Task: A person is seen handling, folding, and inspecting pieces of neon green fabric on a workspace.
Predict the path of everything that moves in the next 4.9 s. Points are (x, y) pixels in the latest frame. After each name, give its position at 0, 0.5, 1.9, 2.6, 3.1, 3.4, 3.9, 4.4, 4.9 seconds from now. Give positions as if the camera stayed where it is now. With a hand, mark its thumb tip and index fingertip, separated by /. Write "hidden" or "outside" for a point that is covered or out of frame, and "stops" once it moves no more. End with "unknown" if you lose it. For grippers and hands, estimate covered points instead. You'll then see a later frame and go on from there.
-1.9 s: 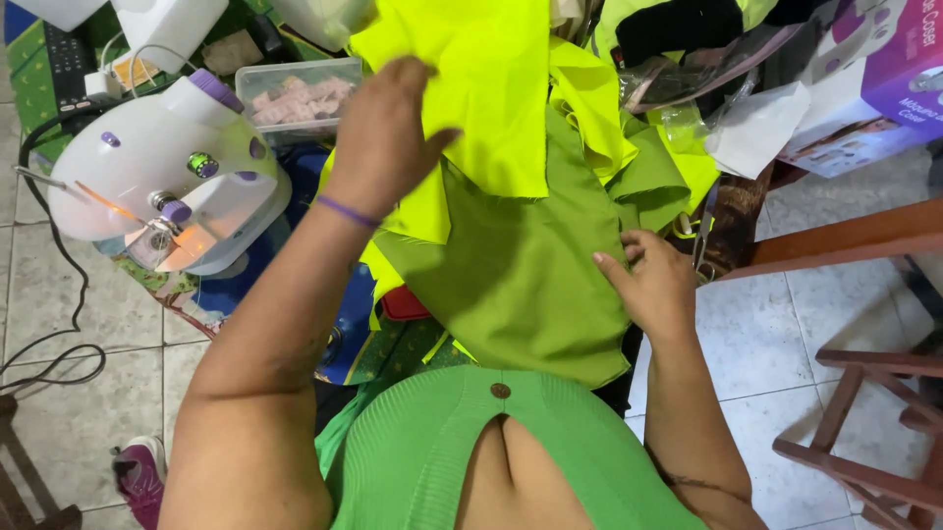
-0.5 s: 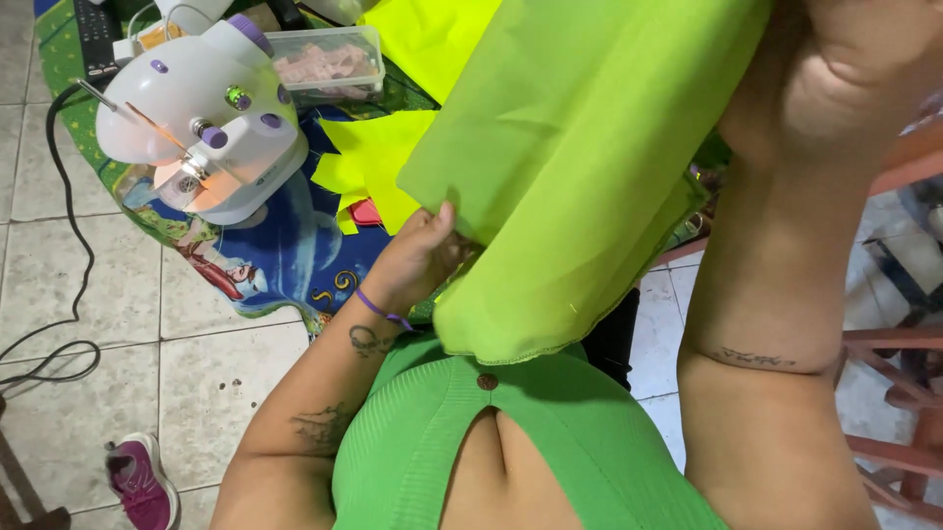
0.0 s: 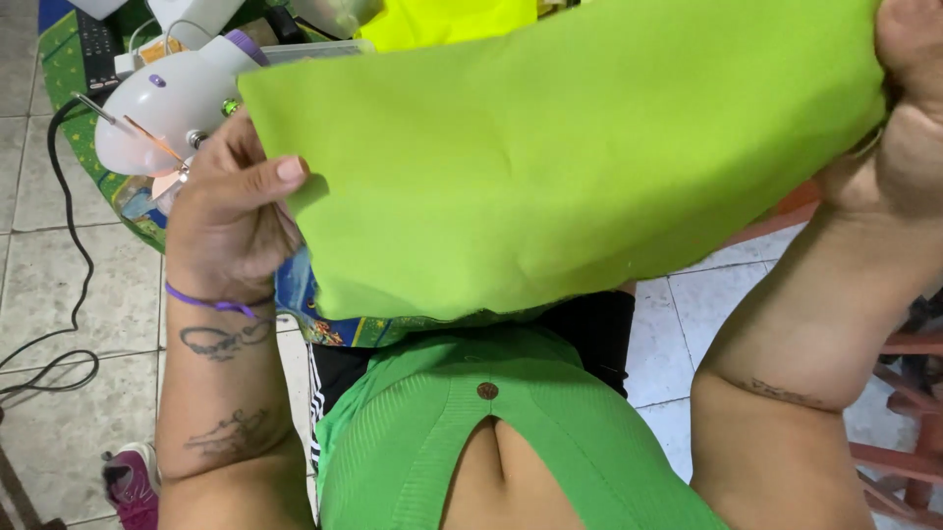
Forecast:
olive green sewn fabric: (567, 162) (542, 90) (474, 186) (492, 200) (494, 189) (489, 189) (476, 177) (487, 192) (469, 198)
left hand: (309, 167)/(317, 102) (320, 92)/outside (579, 259)/(565, 235) (401, 218)/(399, 219) (446, 224)/(454, 203) (448, 204)/(462, 180) (502, 243)/(526, 223) (443, 258)/(445, 243) (396, 188)/(409, 169)

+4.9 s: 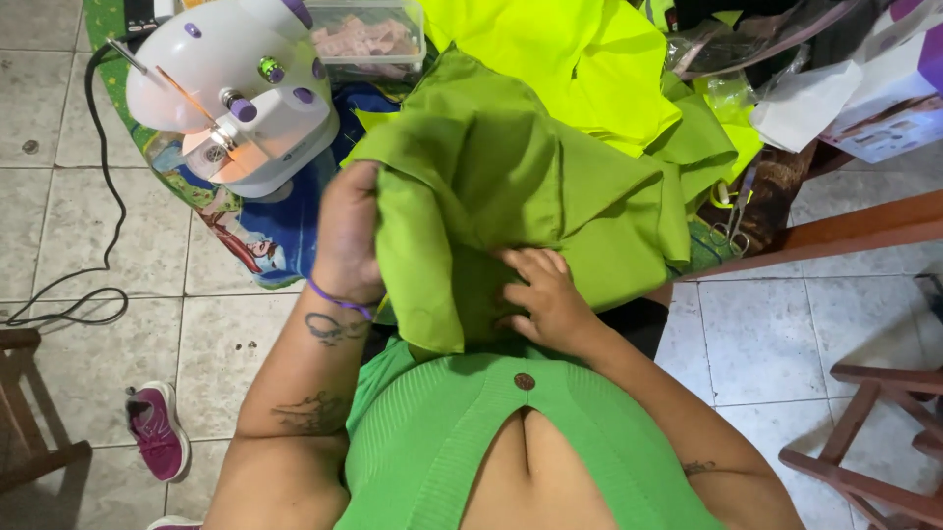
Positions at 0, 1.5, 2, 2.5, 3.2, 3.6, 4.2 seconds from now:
olive green sewn fabric: (501, 191) (529, 204) (539, 210) (538, 205) (545, 198) (555, 193) (538, 200)
left hand: (425, 175)/(441, 155) (522, 272)/(522, 300) (551, 285)/(547, 287) (528, 273)/(532, 290) (588, 280)/(589, 266) (597, 276)/(590, 277) (576, 285)/(565, 296)
right hand: (496, 320)/(505, 294) (568, 309)/(548, 293) (595, 317)/(577, 309) (600, 295)/(592, 298) (637, 260)/(619, 262) (608, 297)/(644, 236) (655, 243)/(658, 235)

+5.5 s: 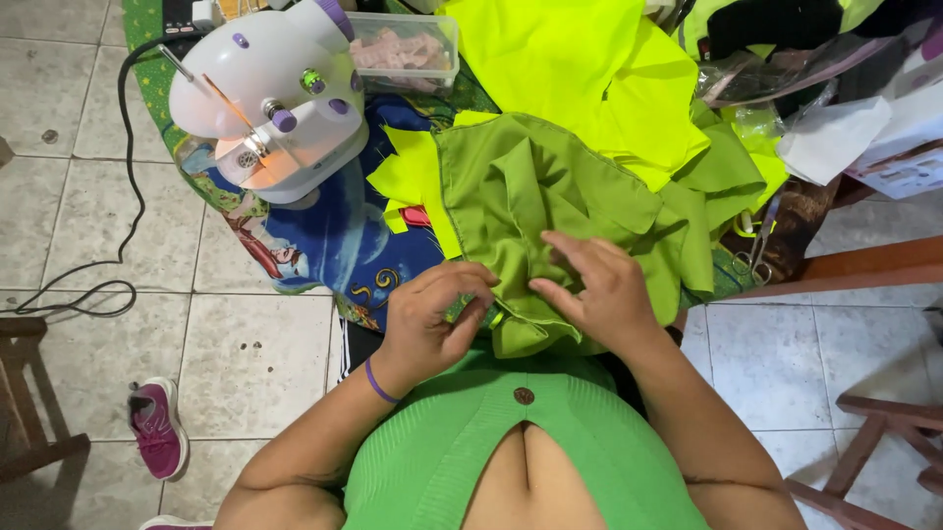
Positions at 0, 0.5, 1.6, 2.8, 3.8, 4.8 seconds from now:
olive green sewn fabric: (560, 228) (555, 231) (487, 226) (499, 218) (495, 206) (494, 191)
clear plastic box: (402, 62) (402, 62) (369, 45) (408, 77) stops
clear plastic lid: (402, 46) (402, 46) (368, 26) (453, 7) (496, 3) (496, 3)
pink measuring tape: (398, 52) (398, 52) (398, 52) (398, 52) (422, 31) (419, 32)
left hand: (492, 293)/(493, 296) (466, 257)/(456, 260) (424, 253)/(424, 240) stops
right hand: (537, 284)/(545, 234) (627, 259)/(622, 271) (383, 84)/outside (455, 41)/outside (455, 12)/outside (443, 46)/(437, 30)

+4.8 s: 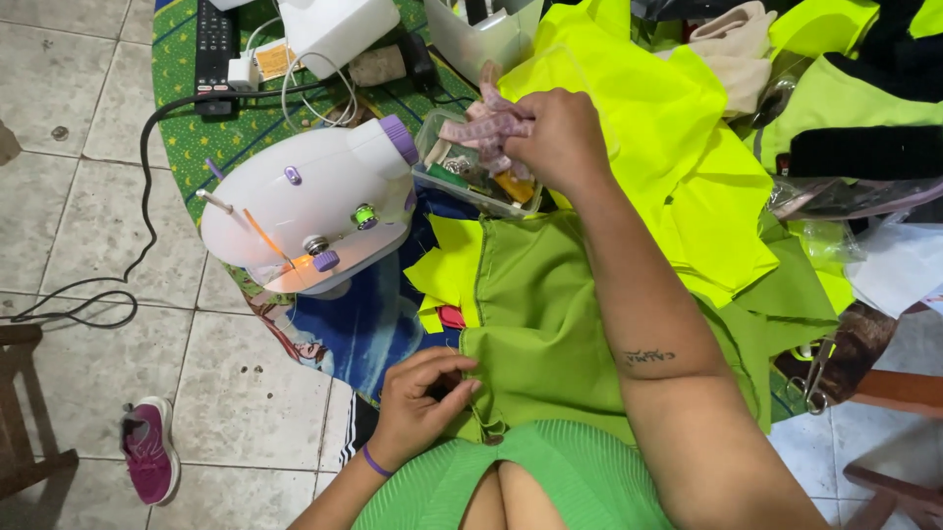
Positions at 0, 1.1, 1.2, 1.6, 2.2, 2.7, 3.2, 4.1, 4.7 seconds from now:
olive green sewn fabric: (560, 324) (549, 333) (545, 338) (549, 350) (544, 367) (557, 378) (577, 383) (615, 401) (620, 434)
pink measuring tape: (486, 127) (450, 133) (448, 133) (470, 132) (470, 132) (470, 132) (470, 132) (470, 132) hidden
small thread snips: hidden hidden hidden hidden hidden (483, 167) (554, 151) (565, 443) (560, 511)
left hand: (477, 381)/(477, 365) (475, 381)/(475, 365) (473, 382)/(473, 364) (471, 382)/(470, 360) (473, 382)/(471, 362) (475, 382)/(474, 364) (479, 387)/(476, 366) (505, 453)/(492, 396) (536, 519)/(532, 463)
right hand: (512, 145)/(506, 127) (476, 162)/(470, 149) (473, 162)/(462, 140) (487, 171)/(484, 163) (484, 175)/(491, 146) (499, 176)/(514, 182) (531, 167)/(537, 165) (581, 456)/(553, 442) (588, 518)/(555, 525)

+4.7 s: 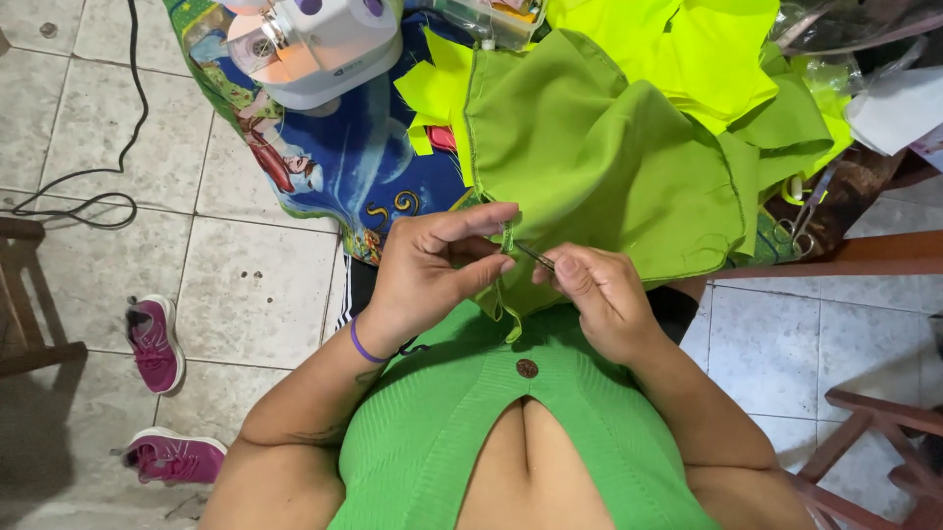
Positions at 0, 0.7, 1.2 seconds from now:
left hand: (513, 268)/(510, 207) (518, 284)/(517, 222) (519, 290)/(521, 229)
right hand: (561, 254)/(532, 279) (556, 267)/(539, 296) (564, 274)/(543, 301)

